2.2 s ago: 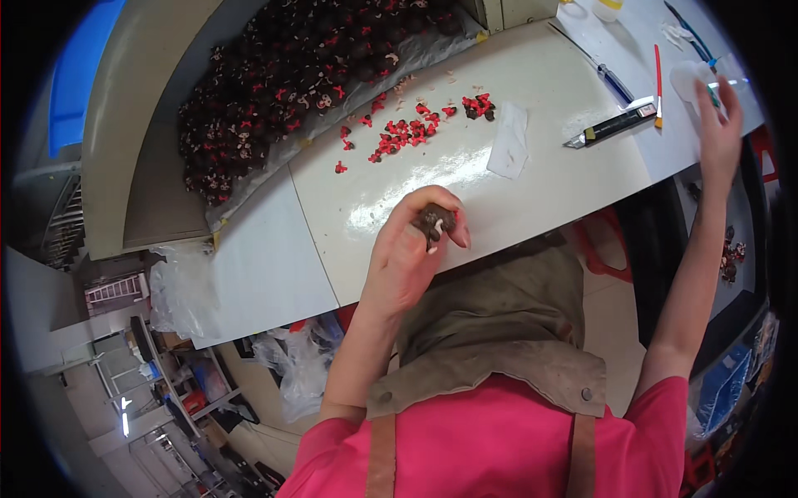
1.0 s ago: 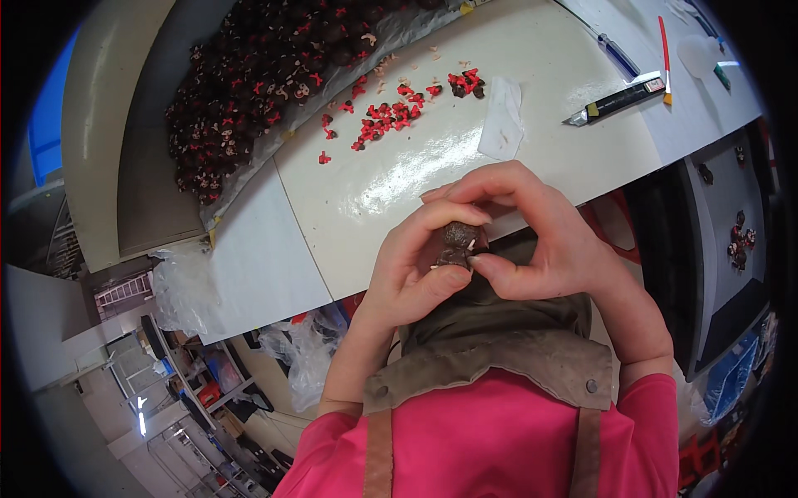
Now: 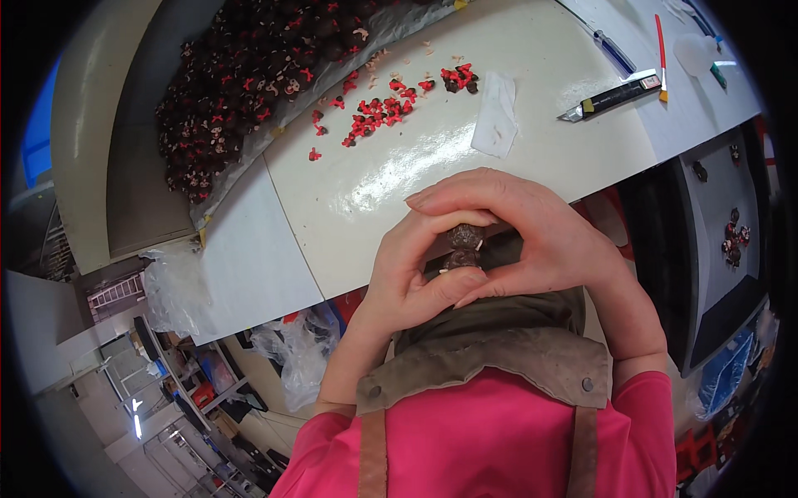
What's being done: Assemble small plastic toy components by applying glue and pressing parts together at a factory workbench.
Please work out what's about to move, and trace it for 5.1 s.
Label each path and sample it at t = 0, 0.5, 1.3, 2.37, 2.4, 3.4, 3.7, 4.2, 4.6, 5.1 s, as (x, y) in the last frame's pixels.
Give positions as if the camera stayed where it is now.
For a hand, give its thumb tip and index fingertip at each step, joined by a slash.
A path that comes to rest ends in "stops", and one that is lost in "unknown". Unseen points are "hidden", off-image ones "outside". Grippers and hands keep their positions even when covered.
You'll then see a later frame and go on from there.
left hand: (482, 277)/(476, 218) (455, 269)/(472, 213) (461, 270)/(469, 207) (473, 264)/(483, 207) (475, 264)/(483, 207) (473, 262)/(483, 211) (472, 259)/(482, 208) (480, 257)/(486, 205) stops
right hand: (468, 295)/(427, 206) (462, 253)/(448, 231) (464, 242)/(456, 228) (473, 241)/(463, 226) (473, 240)/(463, 226) (469, 243)/(462, 219) (468, 244)/(459, 216) (473, 241)/(467, 216) (477, 243)/(471, 220) (476, 247)/(471, 222)

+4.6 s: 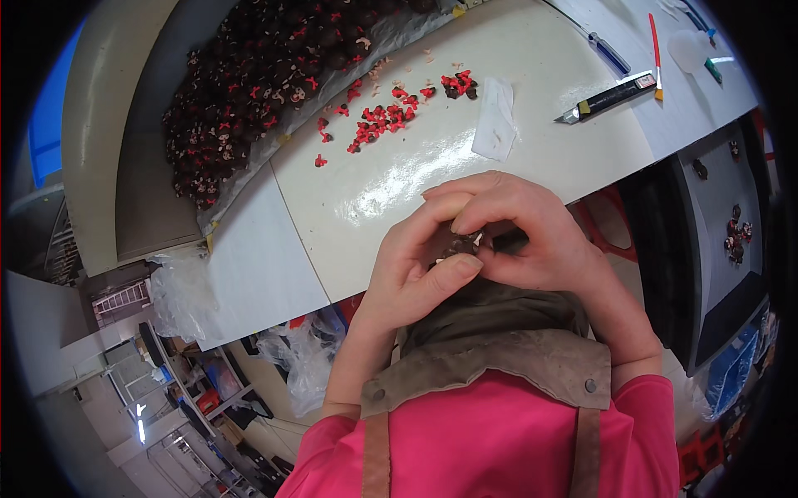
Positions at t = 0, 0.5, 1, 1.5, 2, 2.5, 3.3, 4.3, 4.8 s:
left hand: (477, 264)/(483, 212) (479, 265)/(485, 212) (477, 267)/(483, 212) (486, 260)/(482, 214) (500, 258)/(484, 212) (508, 254)/(491, 211) (509, 251)/(489, 216) (511, 240)/(484, 201) (523, 243)/(490, 208)
right hand: (475, 247)/(467, 225) (474, 251)/(467, 227) (469, 255)/(464, 231) (458, 256)/(479, 225) (453, 255)/(482, 225) (459, 247)/(490, 216) (459, 243)/(490, 209) (456, 245)/(502, 205) (460, 254)/(501, 207)

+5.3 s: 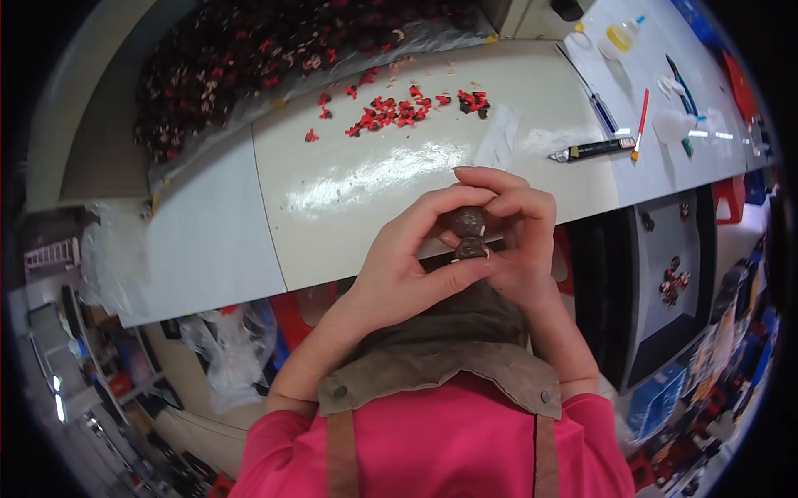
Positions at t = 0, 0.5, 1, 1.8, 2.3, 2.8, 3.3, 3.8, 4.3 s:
small brown doll figurine: (469, 233) (455, 223) (457, 222) (449, 214) (504, 236) (671, 265) (659, 271) stops
small brown doll figurine: hidden hidden hidden hidden hidden hidden outside (448, 191) (447, 197)
left hand: (486, 270)/(481, 197) (471, 262)/(463, 186) (470, 256)/(468, 187) (458, 250)/(456, 163) (457, 257)/(462, 172) (304, 30)/(308, 8) (292, 4)/outside (429, 204)/(434, 167) (420, 190)/(438, 161)
right hand: (451, 244)/(496, 205) (451, 234)/(478, 202) (464, 224)/(481, 199) (459, 242)/(462, 189) (506, 251)/(526, 198) (661, 272)/(664, 264) (644, 226)/(643, 212) (464, 222)/(473, 166) (464, 235)/(476, 192)

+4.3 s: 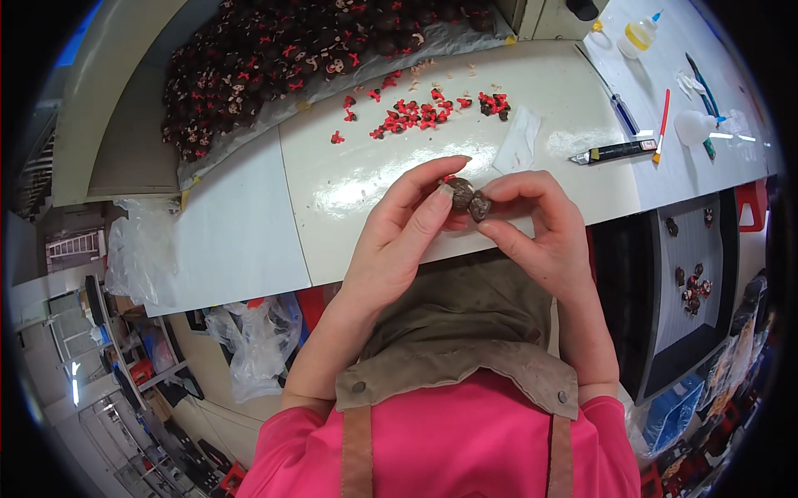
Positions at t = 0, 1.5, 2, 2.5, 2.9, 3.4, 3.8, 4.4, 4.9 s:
small brown doll figurine: (466, 198) (457, 217) (469, 225) (467, 232) (471, 232) (440, 226) (471, 219) (462, 221) (464, 223)
white glue bottle with blue nozzle: (693, 127) (693, 127) (693, 127) (693, 127) (693, 127) (693, 127) (701, 131) (617, 253) (569, 255)
left hand: (439, 191)/(457, 163) (463, 227)/(476, 184) (458, 223)/(487, 193) (448, 227)/(475, 202) (457, 230)/(479, 202) (447, 252)/(453, 194) (478, 251)/(482, 184) (478, 256)/(475, 187) (480, 260)/(477, 186)
right hand: (483, 235)/(494, 193) (472, 241)/(488, 206) (477, 233)/(478, 199) (465, 239)/(476, 205) (469, 238)/(481, 205) (577, 238)/(615, 206) (692, 130)/(699, 133) (592, 289)/(618, 226) (552, 290)/(581, 243)

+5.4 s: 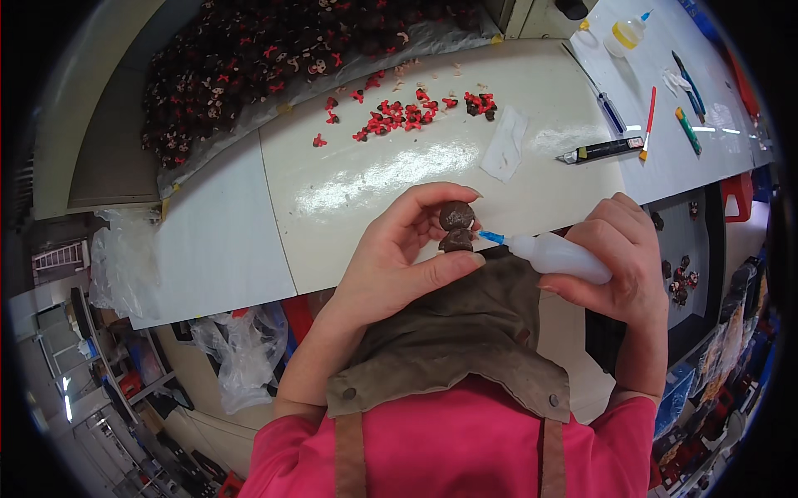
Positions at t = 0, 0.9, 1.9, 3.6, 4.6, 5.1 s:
small brown doll figurine: (456, 228) (444, 215) (418, 212) (444, 231) (452, 235) (453, 234)
white glue bottle with blue nozzle: (559, 256) (668, 177) (672, 126) stops
left hand: (476, 265)/(469, 192) (444, 225)/(463, 192) (386, 212)/(436, 193) (426, 231)/(452, 200) (441, 230)/(458, 211) (442, 224)/(458, 209)
right hand: (545, 284)/(576, 245) (666, 191)/(657, 159) (659, 122)/(665, 115) (440, 247)/(455, 207) (441, 255)/(454, 213) (440, 255)/(454, 211)

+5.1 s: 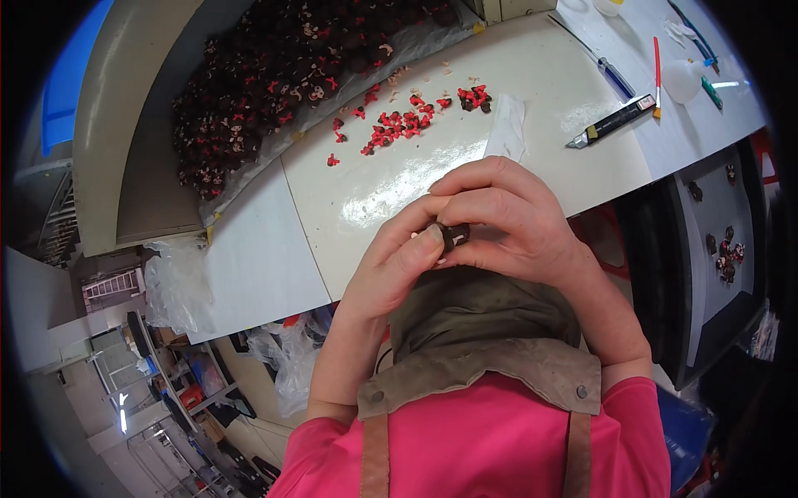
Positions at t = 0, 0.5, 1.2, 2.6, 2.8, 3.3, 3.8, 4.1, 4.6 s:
small brown doll figurine: (454, 235) (453, 236) (455, 235) (434, 214) (433, 209) (430, 204) (431, 197) (434, 198) (439, 209)
left hand: (434, 229)/(462, 210) (434, 229)/(463, 211) (437, 230)/(465, 209) (446, 242)/(424, 176) (425, 233)/(417, 175) (417, 233)/(416, 163) (418, 228)/(408, 156) (427, 230)/(410, 159) (445, 245)/(425, 167)
right hand: (448, 256)/(447, 214) (447, 257)/(446, 215) (448, 258)/(449, 215) (453, 235)/(448, 187) (454, 228)/(449, 184) (460, 222)/(444, 180) (463, 216)/(438, 177) (466, 214)/(441, 176) (616, 153)/(595, 126)

